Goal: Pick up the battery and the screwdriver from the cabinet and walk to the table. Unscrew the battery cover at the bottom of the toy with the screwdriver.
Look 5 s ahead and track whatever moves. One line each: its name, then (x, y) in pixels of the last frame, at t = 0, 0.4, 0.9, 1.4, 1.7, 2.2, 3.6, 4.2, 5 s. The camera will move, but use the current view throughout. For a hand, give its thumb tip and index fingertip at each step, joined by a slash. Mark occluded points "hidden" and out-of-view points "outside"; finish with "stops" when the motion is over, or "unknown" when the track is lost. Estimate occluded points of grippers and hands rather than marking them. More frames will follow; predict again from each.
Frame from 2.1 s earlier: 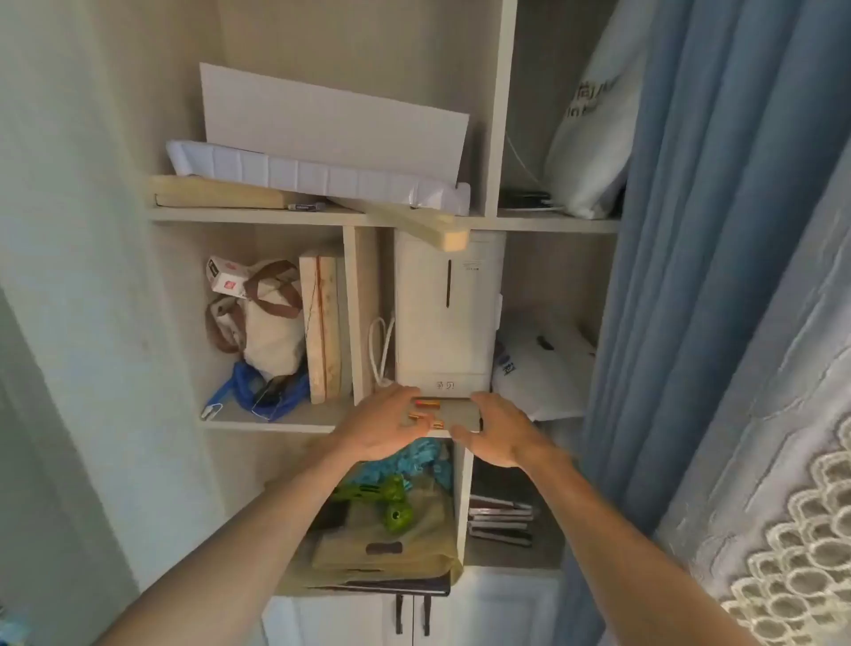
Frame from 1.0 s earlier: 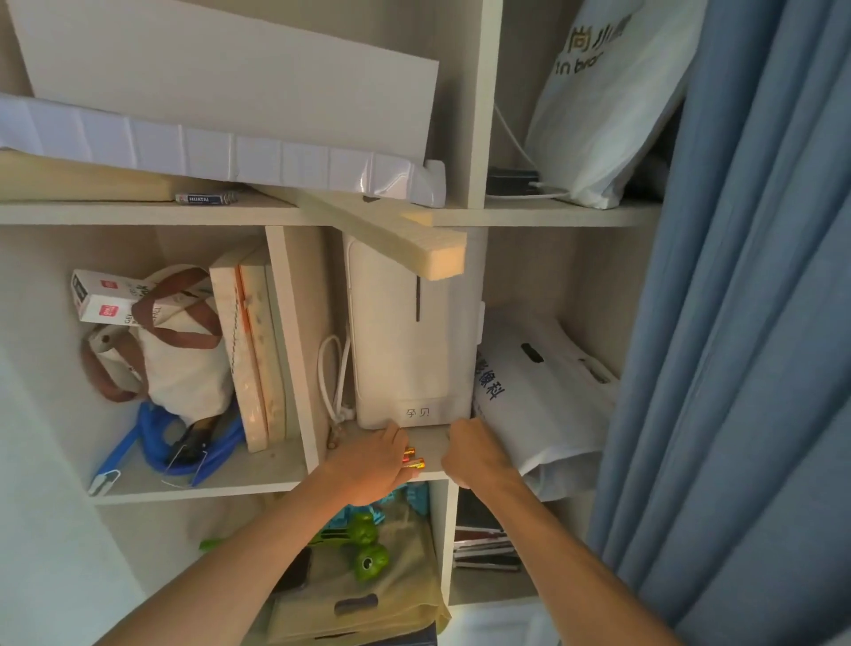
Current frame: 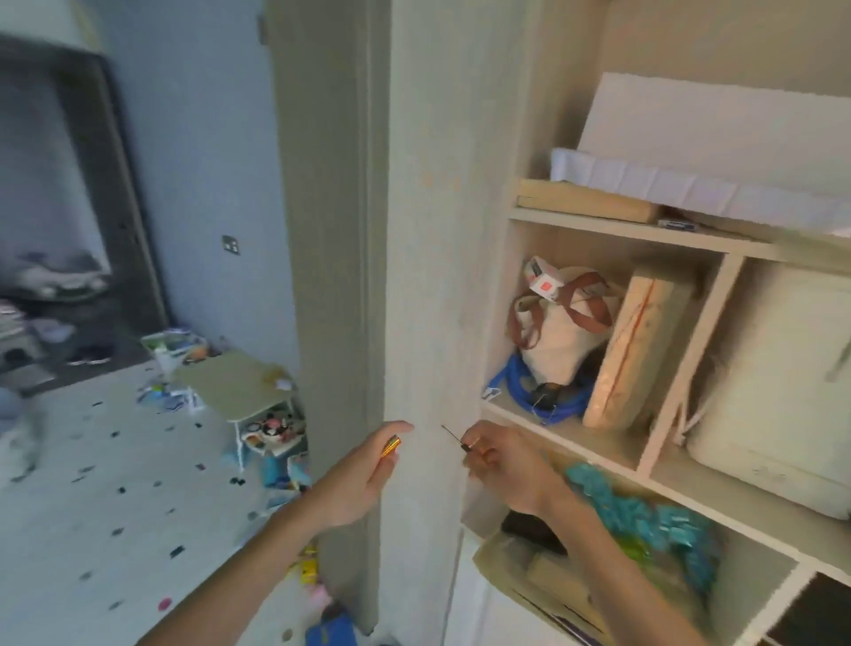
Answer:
small black screwdriver: (461, 444) (154, 434) (36, 376) (25, 317) (59, 288) (169, 273) (259, 385) (260, 395) (263, 395)
left hand: (395, 449)/(411, 429) (59, 461)/(78, 449) outside outside (18, 282)/(28, 280) (149, 264)/(156, 262) (251, 383)/(259, 382) (247, 394)/(258, 392) (264, 386)/(275, 377)
right hand: (473, 455)/(464, 453) (171, 444)/(161, 441) (52, 385)/(40, 382) (32, 321)/(27, 322) (65, 293)/(61, 292) (170, 278)/(167, 276) (259, 387)/(260, 385) (259, 398)/(259, 395) (262, 398)/(262, 395)

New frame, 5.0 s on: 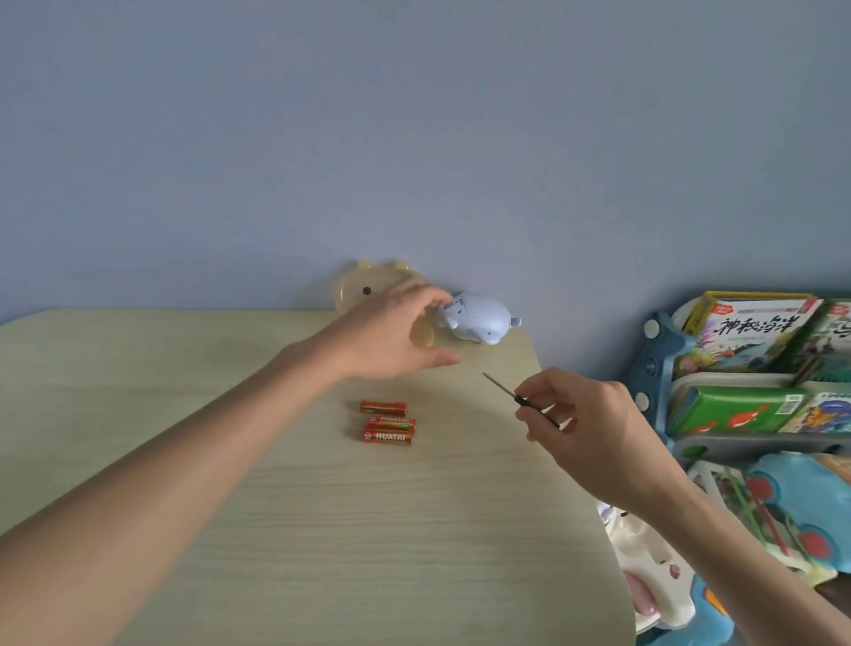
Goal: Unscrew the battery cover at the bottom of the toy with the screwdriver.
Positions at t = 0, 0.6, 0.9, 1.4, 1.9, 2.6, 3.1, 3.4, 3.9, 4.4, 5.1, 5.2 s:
small black screwdriver: (519, 398) (614, 387) (548, 471) outside hidden hidden hidden hidden hidden (376, 595) (471, 469) (468, 488)
light blue animal toy: (479, 318) (488, 340) (472, 499) (440, 562) (437, 557) (430, 549) (435, 559) (432, 555) (430, 552) (427, 548) stops
light blue battery cover: (485, 313) (500, 335) (487, 489) (456, 557) (453, 555) (445, 552) (451, 565) (449, 559) (446, 556) (442, 548) stops
left hand: (459, 357)/(450, 301) (480, 359)/(476, 330) (446, 531)/(459, 450) (415, 590)/(419, 501) (415, 589)/(421, 492) (410, 584)/(418, 492) (411, 592)/(418, 502) (411, 590)/(418, 499) (409, 586)/(413, 499) stops
right hand: (527, 411)/(520, 399) (589, 408)/(584, 398) (589, 434)/(561, 438) (518, 551)/(502, 533) (514, 541)/(497, 527) (489, 513)/(480, 526) (483, 503)/(467, 474) (459, 510)/(499, 532) (479, 511)/(470, 510) (513, 435)/(549, 477) (508, 430)/(510, 414) (510, 424)/(506, 400)

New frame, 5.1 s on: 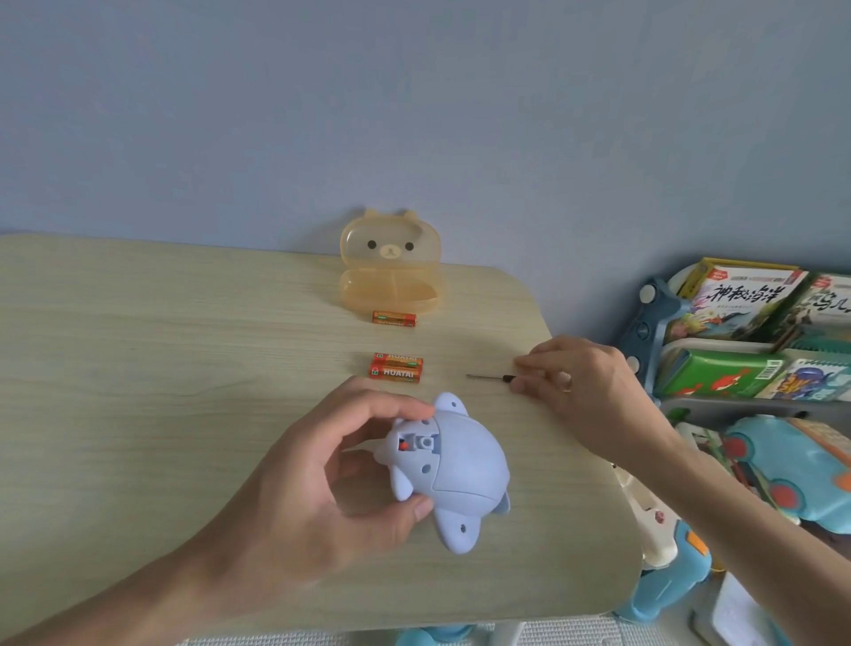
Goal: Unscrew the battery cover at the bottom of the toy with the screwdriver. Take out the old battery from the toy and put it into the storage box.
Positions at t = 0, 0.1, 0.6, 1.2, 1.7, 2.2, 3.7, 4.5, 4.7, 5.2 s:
light blue animal toy: (449, 466) (448, 466) (446, 474) (449, 477) (449, 468) (440, 471) (435, 503) (434, 492) (431, 480) (435, 480)
light blue battery cover: (472, 459) (471, 459) (471, 470) (487, 450) (533, 412) stops
dark blue AA battery: hidden hidden hidden hidden (460, 441) (451, 439) (423, 454) (430, 448) (426, 349) (376, 280)
dark blue AA battery: hidden hidden hidden hidden (460, 463) (451, 464) (439, 486) (443, 474) (433, 469) (437, 470)
dark blue AA battery: hidden hidden hidden (457, 490) (459, 487) (446, 490) (435, 518) (427, 503) (431, 496) (435, 498)
left hand: (423, 501)/(428, 419) (425, 502)/(428, 418) (420, 502)/(427, 418) (420, 507)/(431, 431) (419, 502)/(426, 422) (404, 509)/(411, 426) (432, 451)/(416, 440) (434, 450)/(442, 443) (438, 364)/(444, 344) (373, 284)/(386, 271)
right hand: (515, 375)/(516, 361) (521, 365)/(517, 343) (457, 505)/(408, 439) (473, 495)/(441, 415) (550, 397)/(536, 378) (532, 385)/(519, 377) (453, 535)/(438, 413) (444, 532)/(433, 412) (444, 530)/(441, 408) (448, 532)/(445, 413)

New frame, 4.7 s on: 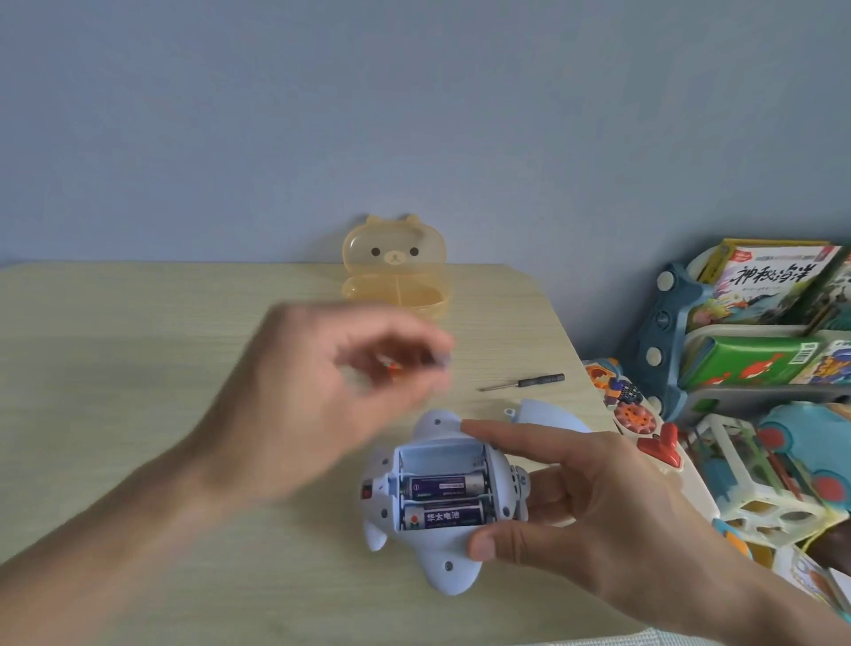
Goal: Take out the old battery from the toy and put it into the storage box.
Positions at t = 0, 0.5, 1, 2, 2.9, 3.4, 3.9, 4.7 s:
light blue animal toy: (443, 498) (448, 497) (446, 499) (447, 488) (447, 505) (451, 519) (449, 514) (449, 492)
dark blue AA battery: (428, 360) (380, 286) (372, 298) stops
dark blue AA battery: (444, 486) (449, 487) (449, 488) (454, 479) (455, 495) (438, 509) (451, 496) (365, 276)
dark blue AA battery: (444, 515) (453, 513) (453, 522) (449, 517) (442, 533) (444, 542) (446, 542) (436, 517)
left hand: (444, 374)/(448, 353) (378, 290)/(390, 276) (388, 544)/(415, 428) (424, 535)/(431, 422) (411, 541)/(424, 438) (413, 550)/(430, 447) (413, 545)/(430, 446) (411, 523)/(418, 427)
right hand: (459, 552)/(450, 419) (464, 554)/(455, 424) (477, 567)/(460, 427) (467, 576)/(444, 449) (459, 505)/(453, 495) (439, 519)/(419, 519) (453, 516)/(458, 496) (370, 281)/(374, 282)

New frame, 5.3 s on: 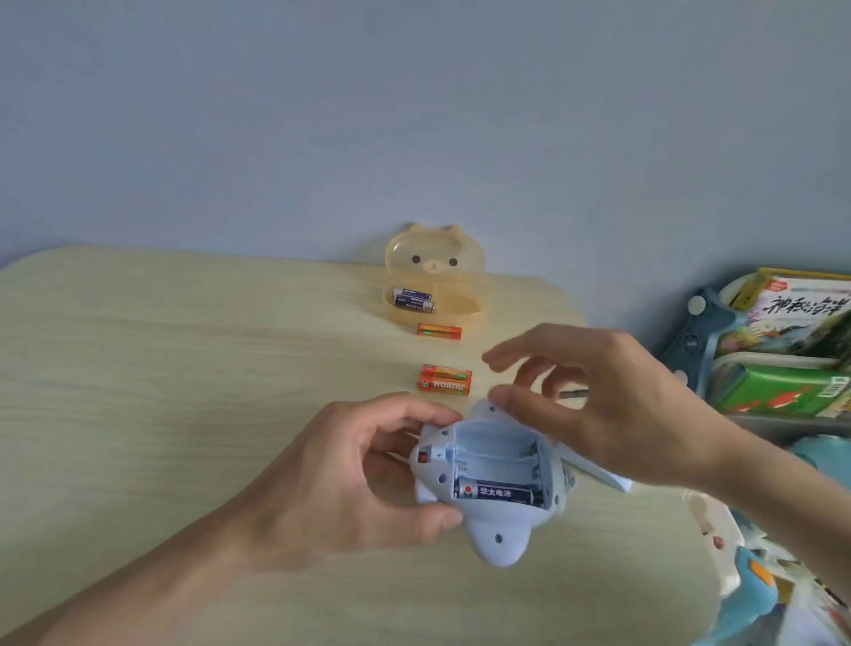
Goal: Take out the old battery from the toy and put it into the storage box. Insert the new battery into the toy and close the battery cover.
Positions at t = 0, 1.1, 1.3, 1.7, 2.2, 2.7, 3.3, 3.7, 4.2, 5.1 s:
orange AA battery: (439, 330) (439, 330) (439, 330) (439, 330) (439, 330) (439, 330) (439, 330) (439, 330) (447, 337) (449, 401)
light blue animal toy: (491, 477) (507, 518) (508, 516) (493, 508) (491, 505) (495, 510) (468, 499) (442, 487) (443, 489) (452, 501)
dark blue AA battery: (496, 493) (498, 522) (494, 511) (475, 490) (459, 408) (415, 297) stops
left hand: (458, 511)/(461, 418) (543, 598)/(532, 526) (552, 578)/(528, 503) (488, 497)/(486, 460) (484, 427)/(471, 417) (417, 293)/(416, 289) (433, 583)/(458, 426) (423, 542)/(439, 414) (419, 538)/(436, 412) (427, 526)/(453, 426)
right hand: (491, 392)/(484, 364) (528, 552)/(503, 428) (522, 544)/(496, 433) (531, 567)/(502, 440) (528, 570)/(509, 429) (538, 587)/(509, 447) (506, 579)/(484, 445) (476, 336)/(473, 328) (466, 342)/(475, 341) (456, 456)/(437, 440)

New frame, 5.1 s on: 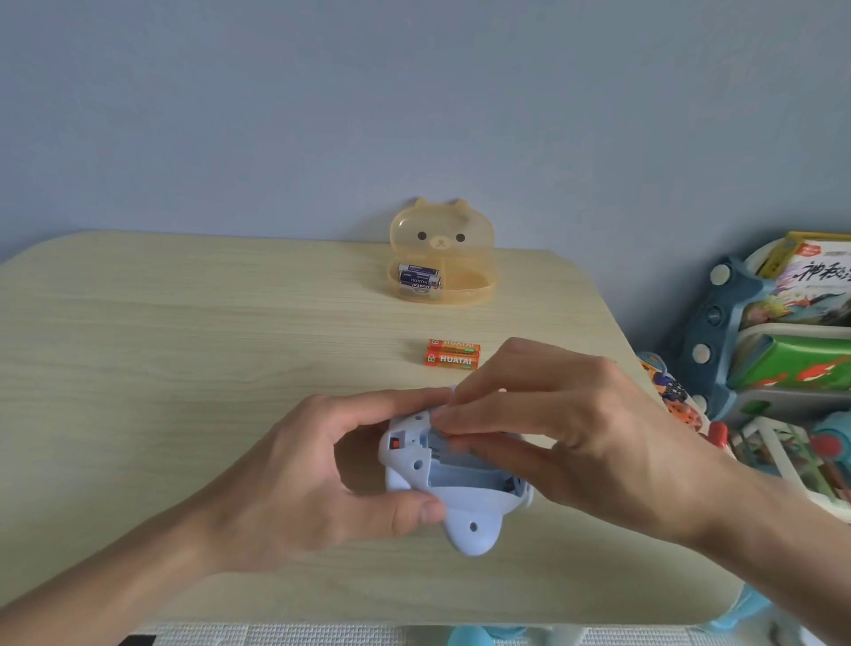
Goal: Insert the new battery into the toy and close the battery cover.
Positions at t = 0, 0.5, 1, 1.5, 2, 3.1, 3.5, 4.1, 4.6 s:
orange AA battery: (453, 373) (454, 429) (459, 429) (458, 428) (455, 428) (460, 427) (459, 429) (438, 420) (442, 422)
orange AA battery: (453, 346) (453, 346) (453, 346) (464, 381) (481, 439) (463, 450) (465, 453) hidden hidden
orange AA battery: (452, 360) (452, 360) (452, 360) (452, 360) (452, 360) (452, 360) (446, 345) (449, 450) (436, 475)
left hand: (431, 499)/(457, 397) (423, 500)/(444, 400) (414, 503)/(437, 400) (416, 499)/(435, 396) (420, 499)/(442, 390) (418, 502)/(430, 394) (418, 504)/(434, 394) (414, 497)/(441, 397) (421, 503)/(440, 388)
right hand: (459, 427)/(440, 411) (475, 432)/(468, 435) (448, 329)/(439, 322) (476, 307)/(455, 291) (511, 450)/(494, 422) (464, 337)/(465, 325) (440, 356)/(432, 335) (462, 457)/(447, 442) (454, 462)/(435, 465)

